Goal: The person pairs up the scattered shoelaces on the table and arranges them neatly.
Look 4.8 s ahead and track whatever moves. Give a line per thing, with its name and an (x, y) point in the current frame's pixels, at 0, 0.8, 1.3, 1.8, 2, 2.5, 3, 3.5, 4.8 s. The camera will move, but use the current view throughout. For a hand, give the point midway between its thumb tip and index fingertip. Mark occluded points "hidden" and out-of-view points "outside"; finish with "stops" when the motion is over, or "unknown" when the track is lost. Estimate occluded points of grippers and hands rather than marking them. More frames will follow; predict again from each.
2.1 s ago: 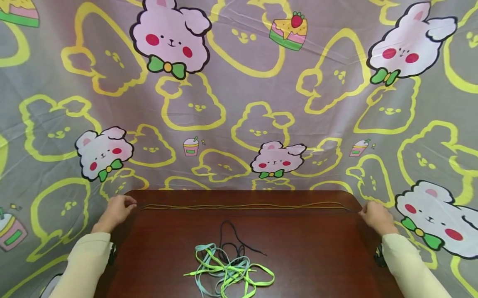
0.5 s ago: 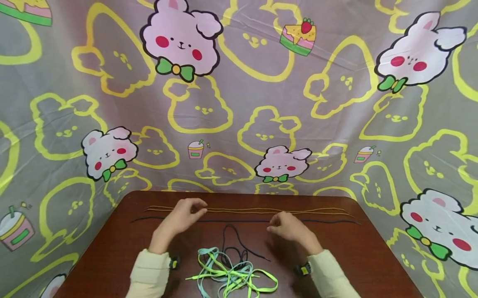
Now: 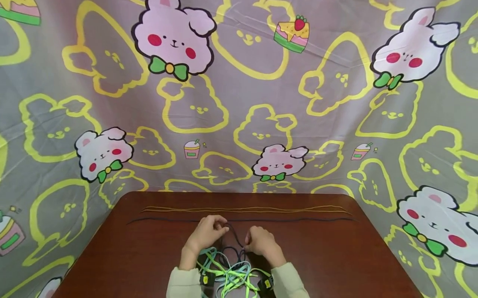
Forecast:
dark navy shoelace: (234, 247) (234, 252) (234, 249) (228, 247) (227, 246) (226, 246) (225, 248) (221, 246) (229, 211)
left hand: (228, 227) (251, 235) (243, 239) (242, 234) (241, 230) (239, 226) (240, 228) (238, 225) (226, 216)
right hand: (245, 248) (245, 256) (254, 240) (260, 232) (262, 231) (265, 228) (279, 223) (292, 212) (311, 209)

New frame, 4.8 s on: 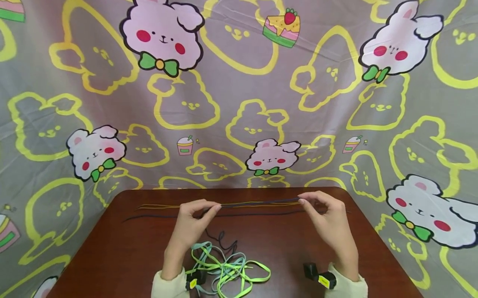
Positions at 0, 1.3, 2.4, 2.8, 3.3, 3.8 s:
dark navy shoelace: (223, 205) (208, 206) (235, 212) (239, 225) (240, 228) (236, 230)
left hand: (219, 209) (176, 211) (120, 228) (125, 236) (123, 235) (112, 239)
right hand: (301, 200) (342, 183) (366, 186) (374, 199) (369, 217) (363, 225)

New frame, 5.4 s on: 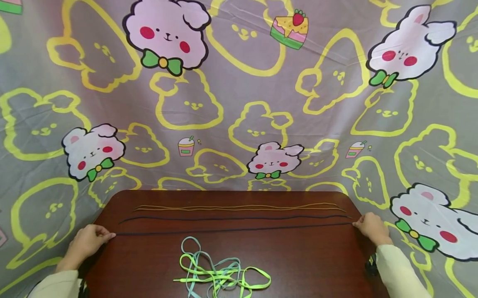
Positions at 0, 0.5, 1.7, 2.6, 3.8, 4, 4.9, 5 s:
light blue shoelace: (221, 266) (221, 266) (221, 266) (215, 238) (226, 209) (228, 207) (235, 202) (234, 202)
left hand: (111, 237) (112, 229) (136, 213) (216, 236) (188, 200) (183, 199) (171, 199) (169, 198)
right hand: (359, 228) (357, 225) (335, 217) (213, 249) (264, 222) (272, 218) (297, 208) (299, 208)

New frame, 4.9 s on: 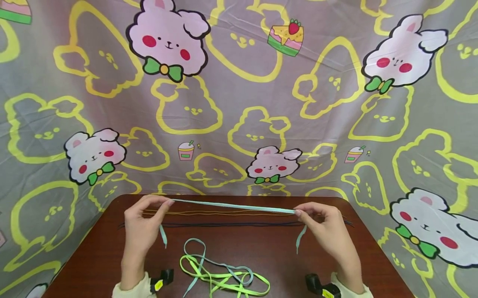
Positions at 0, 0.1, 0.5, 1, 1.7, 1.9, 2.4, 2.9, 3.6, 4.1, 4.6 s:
light blue shoelace: (233, 206) (233, 205) (234, 204) (235, 205) (237, 218) (237, 224) (236, 230) (235, 233) stops
left hand: (170, 202) (168, 201) (165, 200) (161, 201) (164, 217) (164, 221) (162, 231) (158, 233) (155, 234) (161, 225) (196, 239)
right hand: (295, 212) (296, 212) (303, 208) (309, 208) (310, 220) (311, 224) (312, 231) (314, 232) (316, 234) (309, 221) (254, 238)

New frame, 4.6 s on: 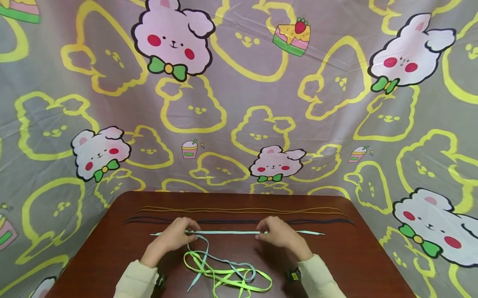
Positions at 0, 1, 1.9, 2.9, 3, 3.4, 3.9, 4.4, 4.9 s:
light blue shoelace: (216, 259) (227, 266) (228, 232) (236, 219) (237, 217) (237, 222) (235, 227) (235, 234) (235, 236)
left hand: (199, 236) (214, 268) (184, 235) (155, 216) (153, 216) (153, 218) (148, 227) (148, 235) (147, 235)
right hand: (256, 236) (239, 273) (287, 234) (319, 219) (321, 217) (320, 221) (320, 226) (321, 235) (322, 237)

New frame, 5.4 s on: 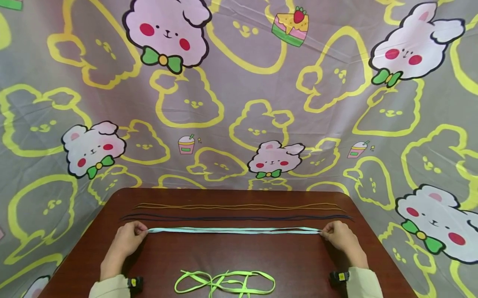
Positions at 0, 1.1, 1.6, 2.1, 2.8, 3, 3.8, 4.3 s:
neon green shoelace: (233, 277) (233, 277) (234, 277) (240, 267) (238, 264) (237, 257) (234, 235) (235, 216)
left hand: (145, 233) (163, 223) (208, 245) (244, 266) (231, 278) (223, 270) (184, 240) (162, 219)
right hand: (323, 236) (290, 238) (257, 280) (236, 270) (249, 267) (253, 263) (281, 240) (304, 218)

